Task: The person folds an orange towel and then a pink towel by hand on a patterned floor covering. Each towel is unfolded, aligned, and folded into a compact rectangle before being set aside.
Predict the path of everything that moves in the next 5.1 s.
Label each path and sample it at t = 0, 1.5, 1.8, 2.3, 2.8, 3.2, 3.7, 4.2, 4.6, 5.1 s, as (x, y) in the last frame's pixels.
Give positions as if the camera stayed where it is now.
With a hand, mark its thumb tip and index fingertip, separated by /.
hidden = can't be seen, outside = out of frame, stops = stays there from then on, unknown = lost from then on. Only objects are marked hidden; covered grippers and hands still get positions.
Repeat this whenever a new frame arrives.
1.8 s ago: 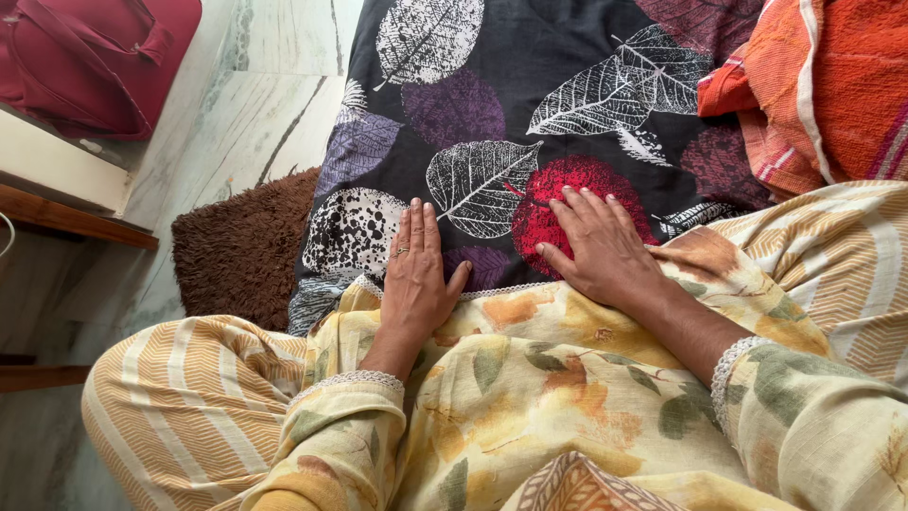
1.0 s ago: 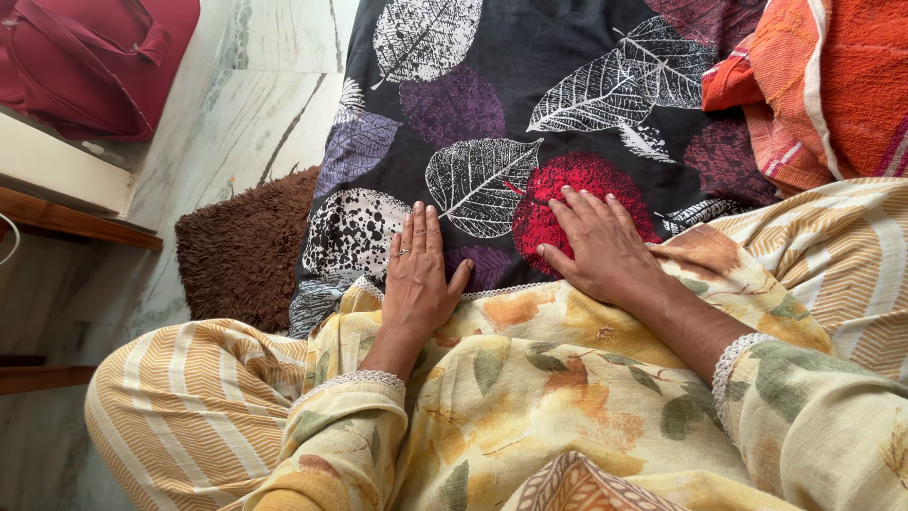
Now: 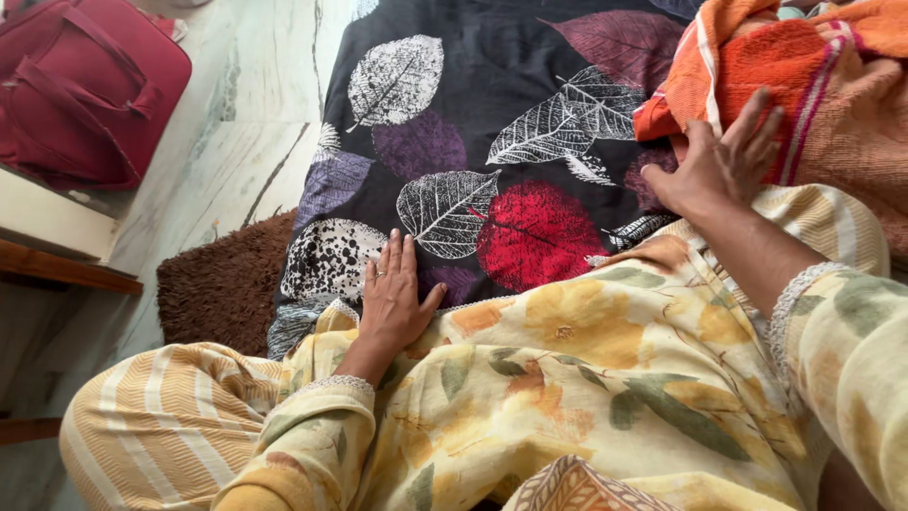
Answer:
orange striped towel: (802, 99) (593, 178) (578, 181) (591, 173) (606, 166) (493, 139) (521, 144) (511, 150) (495, 182) (494, 188)
left hand: (443, 289)/(404, 238) (235, 203)/(251, 199) (250, 257)/(242, 265) (451, 161)/(423, 132) (439, 138)/(420, 129) (287, 95)/(274, 102) (495, 221)/(466, 212) (538, 255)/(544, 251) (466, 293)/(451, 302) (419, 309)/(392, 303)
right hand: (647, 176)/(696, 129) (513, 302)/(513, 270) (556, 223)/(569, 221) (571, 245)/(604, 191) (582, 226)/(591, 189) (565, 204)/(583, 151) (577, 223)/(609, 178) (554, 234)/(543, 197) (666, 192)/(660, 184) (660, 150)/(661, 103)

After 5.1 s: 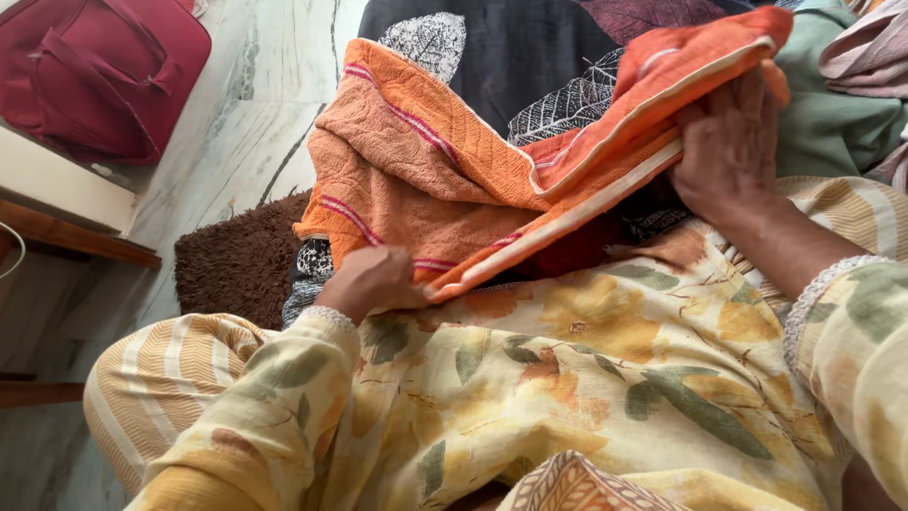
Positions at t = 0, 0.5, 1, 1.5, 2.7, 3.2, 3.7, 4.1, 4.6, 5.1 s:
orange striped towel: (504, 177) (495, 183) (482, 158) (451, 178) (480, 162) (482, 177) (484, 183) (493, 178) (493, 181) (486, 174)
left hand: (424, 299)/(396, 293) (579, 150)/(558, 120) (341, 42)/(335, 49) (221, 85)/(195, 86) (376, 96)/(341, 79) (410, 167)/(392, 171) (587, 246)/(581, 201) (388, 207)/(345, 184) (303, 167)/(310, 182) (588, 194)/(586, 198)
right hand: (676, 142)/(679, 92) (600, 190)/(597, 160) (647, 206)/(651, 197) (639, 236)/(651, 221) (658, 153)/(711, 136) (631, 180)/(676, 121) (570, 184)/(568, 182) (690, 157)/(690, 159) (690, 153)/(695, 161) (567, 148)/(547, 132)

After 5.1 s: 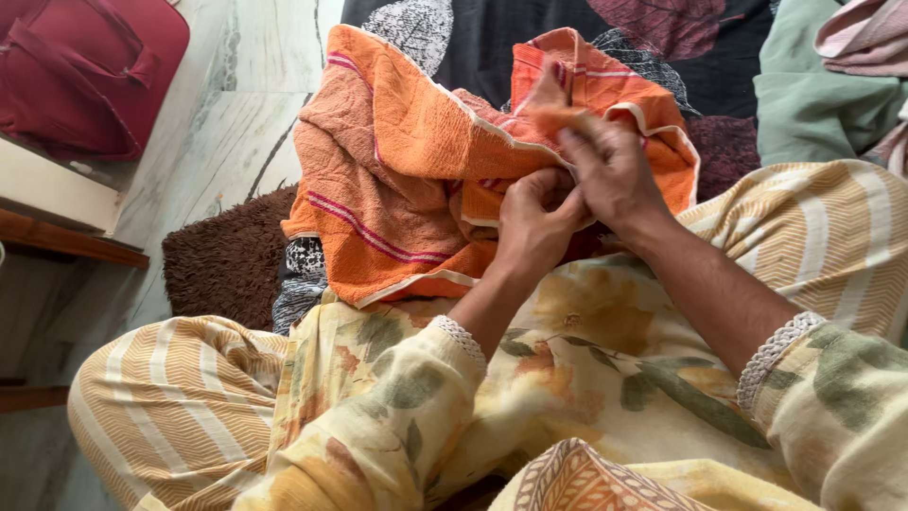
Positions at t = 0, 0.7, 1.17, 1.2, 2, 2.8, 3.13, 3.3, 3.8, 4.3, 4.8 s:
orange striped towel: (482, 163) (497, 187) (494, 181) (494, 181) (487, 202) (503, 213) (494, 222) (492, 222) (500, 218) stops
left hand: (586, 183)/(584, 187) (419, 120)/(375, 119) (394, 174)/(381, 162) (393, 174)/(378, 158) (514, 268)/(517, 271) (402, 181)/(356, 133) (305, 181)/(281, 198) (293, 201)/(269, 201) (429, 157)/(401, 119) (334, 177)/(287, 169) (345, 169)/(287, 135)
right hand: (565, 136)/(544, 120) (530, 302)/(517, 289) (528, 249)/(521, 246) (531, 242)/(525, 241) (494, 239)/(493, 215) (493, 317)/(497, 292) (488, 318)/(491, 293) stops

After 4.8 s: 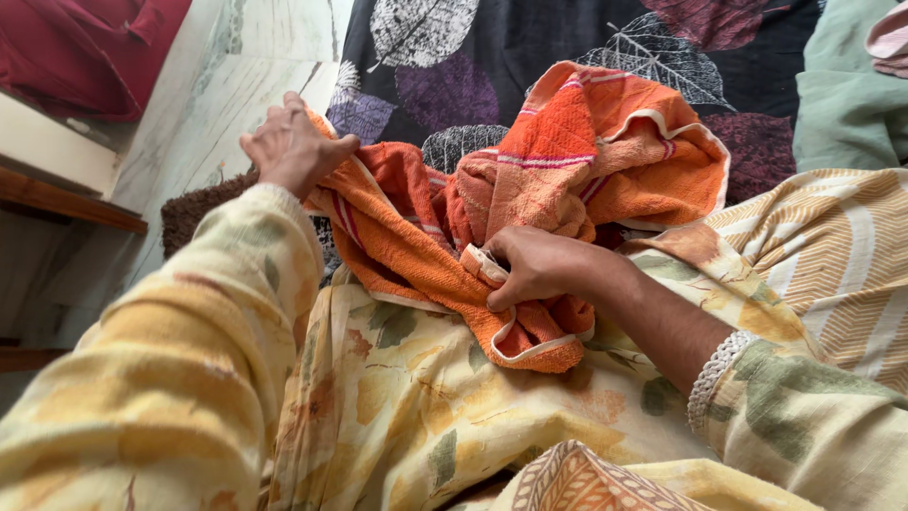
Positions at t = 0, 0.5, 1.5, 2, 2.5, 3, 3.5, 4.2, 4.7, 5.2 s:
orange striped towel: (511, 206) (500, 204) (489, 204) (494, 202) (482, 178) (474, 190) (467, 187) (450, 183) (461, 171) (481, 181)
left hand: (351, 144)/(291, 105) (272, 96)/(278, 113) (464, 172)/(437, 113) (468, 156)/(465, 144) (298, 87)/(272, 68) (244, 98)/(212, 83) (166, 127)/(157, 141) (141, 166)/(118, 168) (154, 128)/(131, 136) (373, 184)/(329, 114)
right hand: (496, 305)/(496, 285) (492, 275)/(488, 275) (490, 167)/(487, 159) (522, 169)/(508, 149) (548, 225)/(549, 217) (505, 280)/(496, 272) (623, 243)/(593, 221) (686, 160)/(678, 142) (783, 120)/(763, 97) (580, 226)/(630, 143)

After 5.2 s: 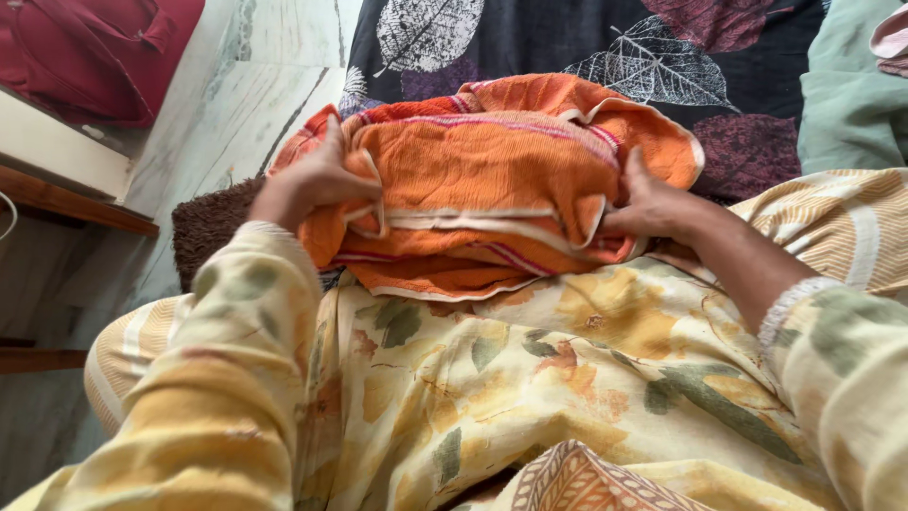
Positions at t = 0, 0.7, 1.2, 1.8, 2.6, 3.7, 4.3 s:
orange striped towel: (482, 185) (488, 187) (578, 18) (530, 105) (533, 110) (529, 121) (536, 121)
left hand: (375, 190)/(330, 121) (408, 102)/(389, 78) outside (296, 229)/(305, 225) (339, 206)/(311, 204) (321, 201)/(307, 198) (319, 165)/(304, 166)
right hand: (583, 228)/(632, 143) (598, 153)/(597, 163) outside (803, 141)/(815, 141) (581, 224)/(578, 193) (660, 177)/(676, 147) (752, 167)/(756, 151)

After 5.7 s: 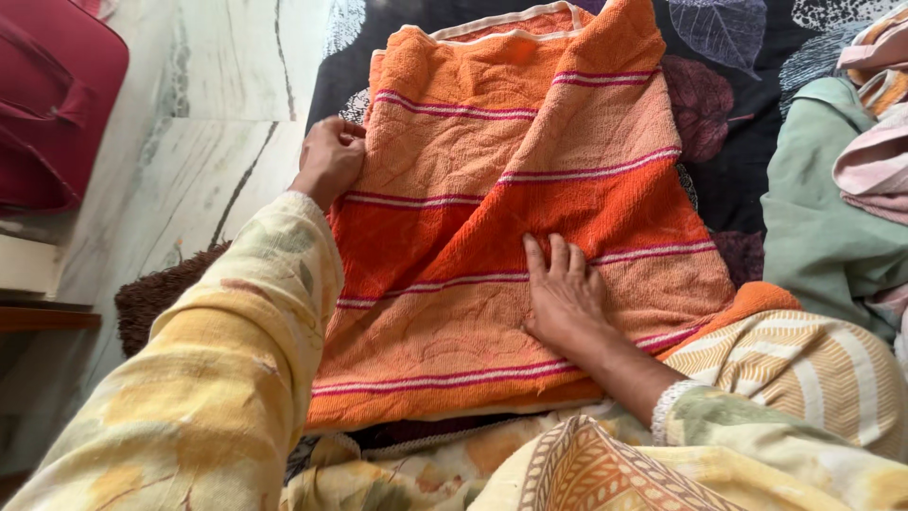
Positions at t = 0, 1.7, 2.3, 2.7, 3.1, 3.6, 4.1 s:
orange striped towel: (511, 220) (480, 232) (492, 226) (499, 219) (455, 218) (472, 246) (480, 266)
right hand: (530, 327)/(535, 232) (518, 339)/(537, 222) (522, 342)/(540, 221) (529, 335)/(535, 214) (514, 276)/(533, 195) (492, 298)/(505, 225) (441, 446)/(424, 376)

